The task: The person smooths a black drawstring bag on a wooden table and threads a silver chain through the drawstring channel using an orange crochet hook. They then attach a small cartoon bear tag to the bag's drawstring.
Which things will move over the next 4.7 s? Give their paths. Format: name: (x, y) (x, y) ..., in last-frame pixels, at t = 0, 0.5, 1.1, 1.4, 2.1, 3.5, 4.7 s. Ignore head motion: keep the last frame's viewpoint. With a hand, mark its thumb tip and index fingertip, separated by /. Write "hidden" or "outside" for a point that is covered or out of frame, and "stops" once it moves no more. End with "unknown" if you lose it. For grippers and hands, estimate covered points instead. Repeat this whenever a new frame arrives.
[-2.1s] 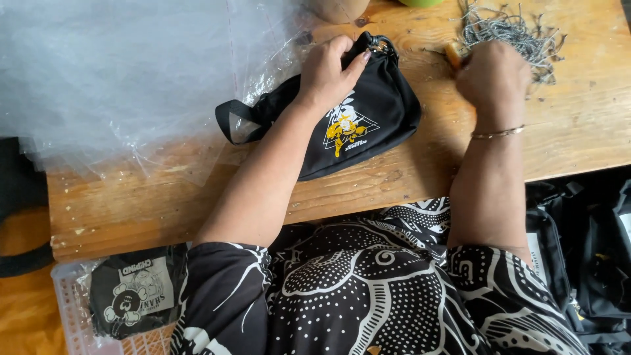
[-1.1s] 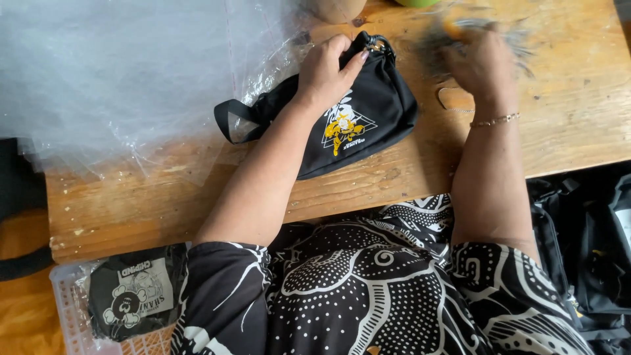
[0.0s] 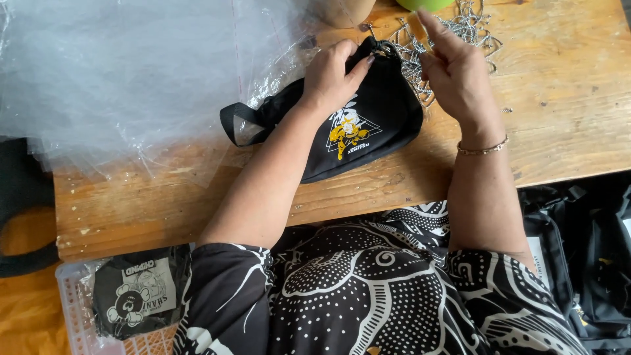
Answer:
orange toothbrush: (426, 41) (435, 43) (405, 62) (394, 97) (405, 78) (392, 100) (392, 86)
left hand: (372, 57)/(355, 62) (372, 58)/(356, 60) (367, 57)/(359, 61) (361, 60)/(363, 49) (353, 56)/(362, 45) (354, 58)/(366, 55) (359, 52)/(365, 51)
right hand: (424, 56)/(422, 12) (429, 45)/(439, 38) (414, 67)/(404, 63) (403, 97)/(399, 91) (406, 80)/(416, 75) (401, 100)/(402, 101) (402, 88)/(400, 88)

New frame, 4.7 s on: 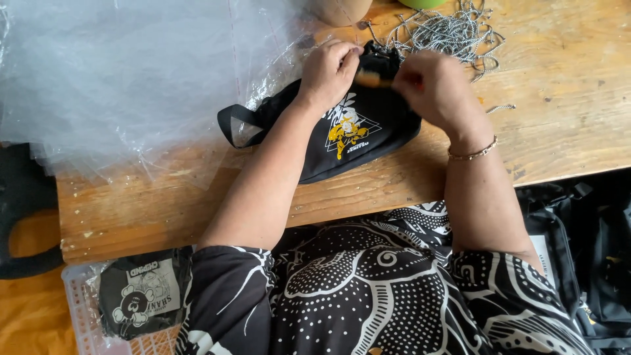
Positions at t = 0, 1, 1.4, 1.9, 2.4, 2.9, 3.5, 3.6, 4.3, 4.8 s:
orange toothbrush: (390, 84) (389, 72) (399, 67) (393, 75) (388, 82) (390, 79) (381, 90) (384, 87) (403, 61) (410, 61)
left hand: (357, 51)/(363, 49) (358, 50)/(362, 48) (357, 50)/(361, 49) (358, 52)/(362, 50) (358, 52)/(363, 49) (358, 51)/(363, 50) (361, 50)/(362, 54) (361, 46)/(351, 70) (359, 45)/(351, 68) (356, 38)/(363, 50)
right hand: (401, 86)/(398, 86) (397, 75)/(398, 71) (406, 69)/(411, 66) (401, 77)/(400, 76) (394, 83)/(393, 80) (395, 81)/(395, 79) (388, 92)/(388, 90) (391, 89)/(392, 86) (413, 64)/(416, 64) (416, 64)/(421, 63)

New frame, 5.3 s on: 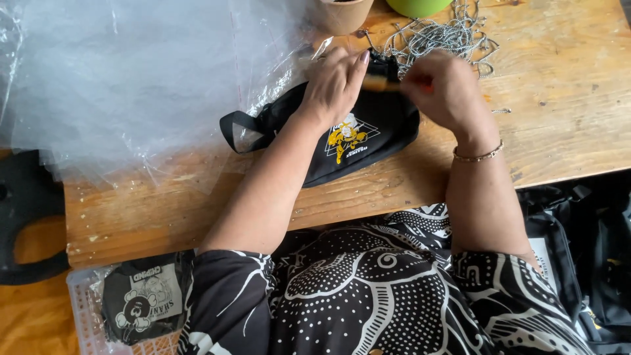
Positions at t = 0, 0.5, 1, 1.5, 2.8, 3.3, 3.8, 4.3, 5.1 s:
orange toothbrush: (397, 86) (392, 112) (388, 108) (406, 76) (393, 79) (397, 71) (410, 69) (395, 86) (402, 82)
left hand: (365, 56)/(359, 84) (373, 68)/(363, 53) (377, 75)/(362, 51) (378, 77)/(362, 52) (377, 73)/(350, 36) (377, 72)/(353, 40) (376, 71)/(354, 40) (376, 72)/(357, 45) (375, 71)/(358, 46)
right hand: (405, 89)/(407, 84) (399, 112)/(404, 109) (398, 105)/(399, 106) (411, 78)/(415, 75) (396, 77)/(407, 79) (404, 73)/(410, 69) (418, 71)/(421, 70) (402, 87)/(401, 86) (413, 83)/(413, 81)

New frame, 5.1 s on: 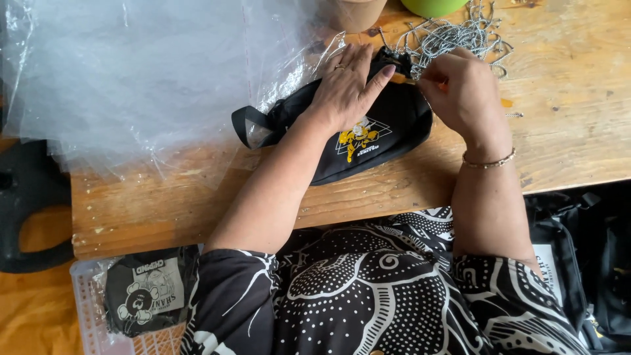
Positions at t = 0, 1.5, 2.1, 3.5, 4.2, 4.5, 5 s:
orange toothbrush: (415, 82) (411, 94) (417, 87) (422, 83) (399, 113) (409, 97) (402, 107)
right hand: (426, 84)/(426, 82) (418, 92)/(420, 92) (424, 89)/(428, 85) (426, 84)/(430, 82) (410, 114)/(411, 112) (415, 97)/(417, 97) (409, 108)/(411, 105)

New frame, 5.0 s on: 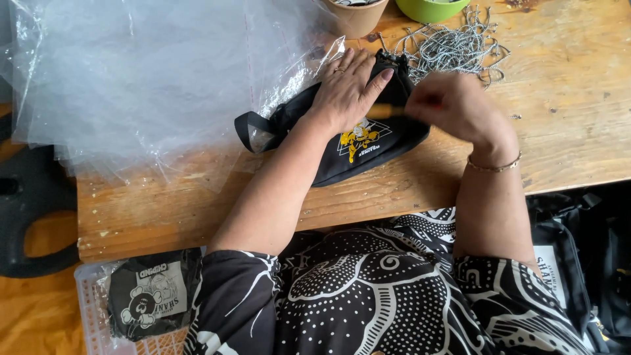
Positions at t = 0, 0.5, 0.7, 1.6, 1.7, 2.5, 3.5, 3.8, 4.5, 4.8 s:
orange toothbrush: (402, 110) (402, 102) (391, 125) (378, 123) (405, 100) (366, 134) (368, 115) (401, 90) (409, 86) (379, 108)
left hand: (388, 74)/(374, 54) (383, 67)/(375, 53) (365, 50)/(378, 53) stops
right hand: (408, 111)/(410, 109) (411, 106)/(405, 101) (397, 129)/(391, 124) (386, 125)/(379, 122) (418, 102)/(406, 98) (368, 133)/(370, 134) (375, 115)/(368, 115) (412, 93)/(404, 89) (421, 90)/(411, 82) (390, 108)/(381, 106)

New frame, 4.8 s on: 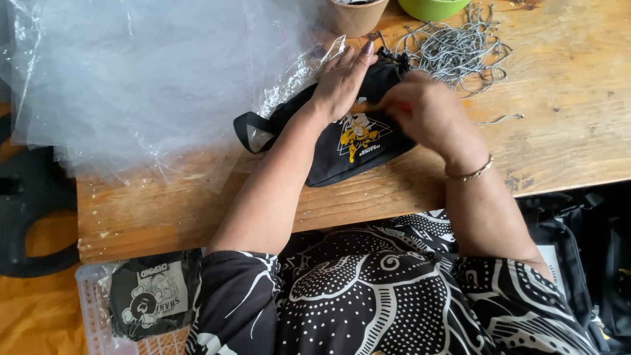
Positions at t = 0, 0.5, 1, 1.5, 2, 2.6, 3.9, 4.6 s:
orange toothbrush: (381, 107) (371, 117) (385, 105) (410, 85) (415, 85) (410, 76) (398, 84) (388, 98)
right hand: (392, 108)/(382, 106) (379, 117)/(372, 115) (391, 108)/(383, 105) (422, 89)/(412, 82) (428, 89)/(420, 82) (423, 80)/(417, 75) (408, 84)/(401, 82) (395, 100)/(387, 98)

